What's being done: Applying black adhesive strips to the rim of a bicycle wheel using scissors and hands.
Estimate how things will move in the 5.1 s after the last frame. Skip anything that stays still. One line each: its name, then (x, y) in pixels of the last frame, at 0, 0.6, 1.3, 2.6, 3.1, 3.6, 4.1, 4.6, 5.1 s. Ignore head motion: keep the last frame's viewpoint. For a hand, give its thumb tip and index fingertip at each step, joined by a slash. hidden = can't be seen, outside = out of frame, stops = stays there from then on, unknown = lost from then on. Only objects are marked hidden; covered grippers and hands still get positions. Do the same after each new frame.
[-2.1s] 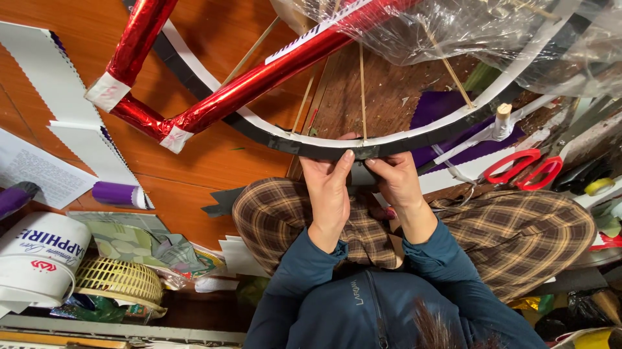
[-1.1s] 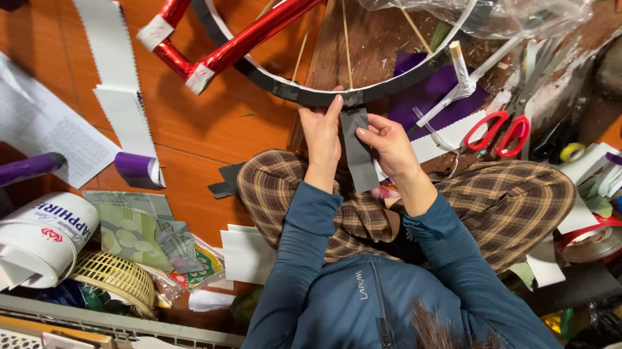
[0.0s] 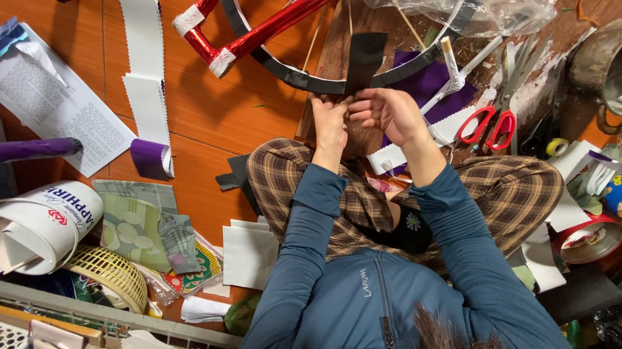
red-handled scissors: (502, 102) (502, 102) (502, 102) (425, 120) (401, 96) stops
long black paper strip: (363, 62) (354, 48) (351, 46) (350, 61) (358, 59) (359, 62) (361, 63) (362, 63) (357, 63)
left hand: (349, 97)/(314, 86) (352, 94)/(332, 81) (351, 85)/(342, 79) (348, 97)/(344, 95) (354, 103)/(347, 97) (356, 103)/(351, 100) (357, 106)/(352, 102) (359, 108)/(354, 110) (357, 105)/(354, 105)
right hand: (380, 88)/(362, 92) (364, 76)/(371, 66) (362, 70)/(363, 40) (428, 144)/(445, 107) (414, 125)/(419, 85) (419, 123)/(421, 88) (422, 119)/(422, 88) (420, 125)/(421, 89) (415, 123)/(420, 92)

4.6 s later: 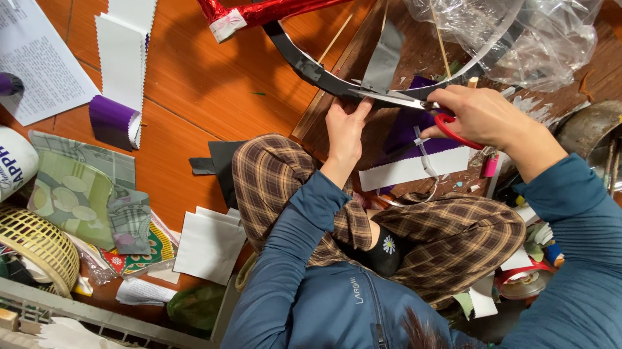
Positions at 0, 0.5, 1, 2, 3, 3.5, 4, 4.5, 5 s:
red-handled scissors: (430, 106) (427, 106) (425, 105) (421, 106) (434, 112) (449, 116) (447, 110) stops
long black paper strip: (384, 57) (382, 56) (382, 55) (378, 56) (372, 40) (366, 44) (376, 49) (377, 50) (376, 43)
left hand: (366, 103)/(358, 103) (368, 100)/(362, 99) (364, 102)/(358, 97) (363, 102)/(355, 101) (360, 93)/(339, 89) (363, 64)/(361, 25) (360, 72)/(370, 22) (363, 71)/(373, 26) (364, 70)/(374, 26)
right hand: (424, 137)/(431, 100) (420, 134)/(431, 103) (415, 140)/(427, 100) (406, 137)/(419, 103) (403, 123)/(416, 89) (398, 128)/(417, 92) (395, 128)/(415, 94) (393, 133)/(412, 99) (393, 132)/(411, 100)

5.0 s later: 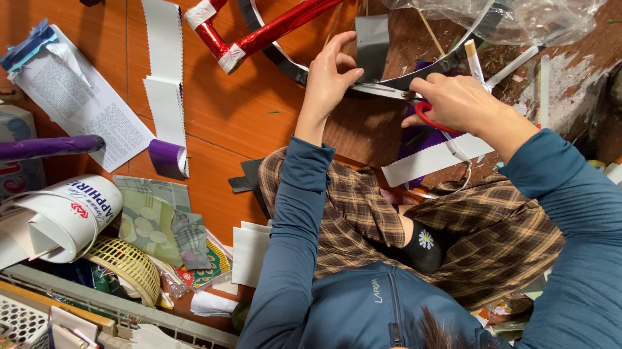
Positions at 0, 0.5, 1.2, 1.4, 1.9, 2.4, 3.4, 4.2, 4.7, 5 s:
red-handled scissors: (408, 95) (403, 97) (402, 99) (415, 100) (540, 151) (488, 201) stops
long black paper strip: (371, 47) (375, 46) (375, 48) (344, 15) (186, 94) (203, 161) (229, 186) stops
left hand: (358, 74)/(355, 34) (361, 75)/(358, 34) (361, 72)/(356, 33) (341, 40)/(331, 13) (201, 99)/(182, 88) (218, 167)/(203, 162) (353, 127)/(357, 114) (320, 102)/(347, 95) (315, 103)/(343, 94) (314, 105)/(343, 96)
right hand: (406, 126)/(421, 91) (396, 129)/(412, 88) (398, 129)/(417, 94) (405, 123)/(428, 85) (494, 88)/(515, 84) (531, 81)/(533, 75) outside (352, 142)/(338, 117) (361, 135)/(347, 113) (364, 135)/(358, 116)

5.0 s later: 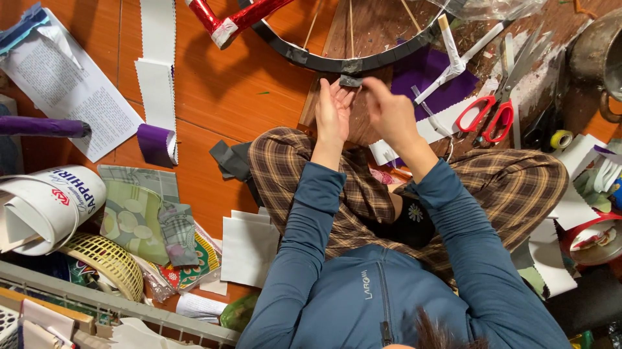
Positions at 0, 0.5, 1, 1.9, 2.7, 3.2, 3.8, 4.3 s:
small black paper piece: (350, 81) (350, 88) (350, 75) (349, 81) (346, 85) (349, 87) (344, 111) (344, 146)
left hand: (319, 80)/(344, 74) (323, 84)/(339, 80) (341, 92)/(342, 74) (343, 81)/(341, 78) (331, 76)/(336, 74) (336, 105)/(335, 97) (343, 117)/(343, 115) (347, 152)/(334, 149)
right hand: (368, 99)/(362, 80) (362, 93)/(358, 88) (358, 82)/(360, 76) (357, 78)/(356, 75) (359, 78)/(358, 78) (368, 93)/(360, 68) (376, 114)/(365, 98) (370, 146)/(362, 127)

